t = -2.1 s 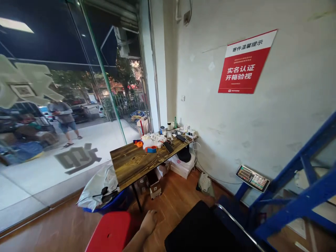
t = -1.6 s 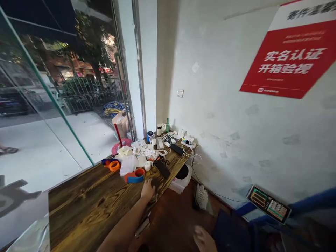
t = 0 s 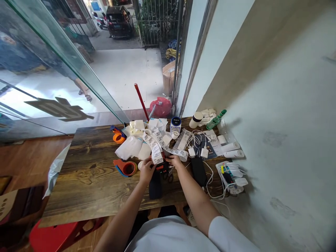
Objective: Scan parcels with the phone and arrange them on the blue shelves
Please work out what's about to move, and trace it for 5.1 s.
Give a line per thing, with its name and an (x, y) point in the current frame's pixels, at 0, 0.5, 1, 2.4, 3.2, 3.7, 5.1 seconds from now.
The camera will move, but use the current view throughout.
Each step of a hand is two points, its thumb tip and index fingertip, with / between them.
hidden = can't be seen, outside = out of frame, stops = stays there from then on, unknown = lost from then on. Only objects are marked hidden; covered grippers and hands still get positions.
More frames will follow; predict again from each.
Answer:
strip of printed number labels: (154, 147) (154, 147) (154, 147) (169, 154) (169, 155) (171, 125) (149, 137)
small white label roll remnant: hidden hidden hidden hidden (163, 162) (136, 172) (137, 185)
left hand: (154, 165)/(154, 165) (151, 166)/(154, 162) (151, 167)/(153, 158) (148, 156)/(151, 152) (164, 163)/(162, 164) (138, 171)/(138, 166) (136, 181)/(133, 182)
right hand: (166, 158)/(166, 157) (161, 161)/(161, 158) (159, 161)/(159, 158) (172, 155)/(172, 156) (177, 152)/(176, 153) (171, 129)/(171, 124) (225, 144)/(228, 141)

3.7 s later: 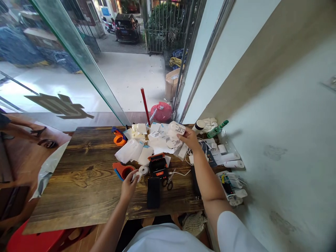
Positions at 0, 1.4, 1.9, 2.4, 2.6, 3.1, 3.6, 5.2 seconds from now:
strip of printed number labels: (176, 131) (150, 140) stops
white label roll: (143, 170) (143, 170) (143, 170) (146, 170) (146, 169) (150, 173) (153, 181) (164, 177)
small white label roll remnant: (136, 176) (134, 190) stops
left hand: (139, 175)/(138, 170) (135, 186)/(131, 187) (126, 199)/(124, 198) (146, 177)/(145, 166) (146, 172)/(145, 166) (152, 181)/(147, 173) (153, 189)/(152, 174) (159, 187)/(156, 170)
right hand: (177, 135)/(177, 130) (226, 153)/(229, 150) unknown

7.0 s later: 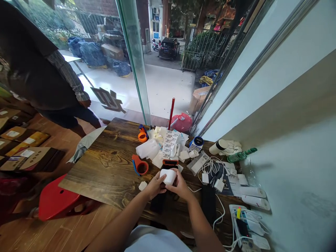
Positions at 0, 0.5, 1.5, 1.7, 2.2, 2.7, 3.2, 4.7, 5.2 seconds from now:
black and orange label printer: (170, 166) (170, 166) (170, 166) (170, 166) (170, 166) (172, 169) (172, 172) (173, 172) (169, 172)
white label roll: (168, 176) (175, 177) (171, 169) (170, 169) (170, 170) (171, 169) (172, 171) hidden hidden
left hand: (166, 174)/(166, 174) (148, 184)/(147, 182) (165, 170)/(166, 169) (165, 170)/(165, 169) (164, 170)/(165, 169) (166, 168)/(168, 165) (170, 173)/(172, 166) (164, 179)/(171, 175) (168, 180)/(173, 176)
right hand: (167, 185)/(170, 170) (175, 177)/(174, 174) (170, 171)/(172, 168) (170, 170)/(170, 168) (172, 173)/(172, 173) (173, 173)/(172, 171) (175, 176)/(173, 176) (176, 180)/(174, 172) (175, 183)/(172, 177)

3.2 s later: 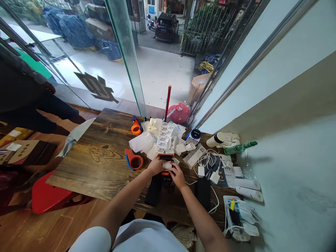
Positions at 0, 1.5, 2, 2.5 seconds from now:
left hand: (165, 167)/(167, 160) (158, 174)/(165, 169) (163, 175)/(168, 171) (160, 175)/(165, 169)
right hand: (170, 170)/(167, 170) (171, 174)/(169, 166) stops

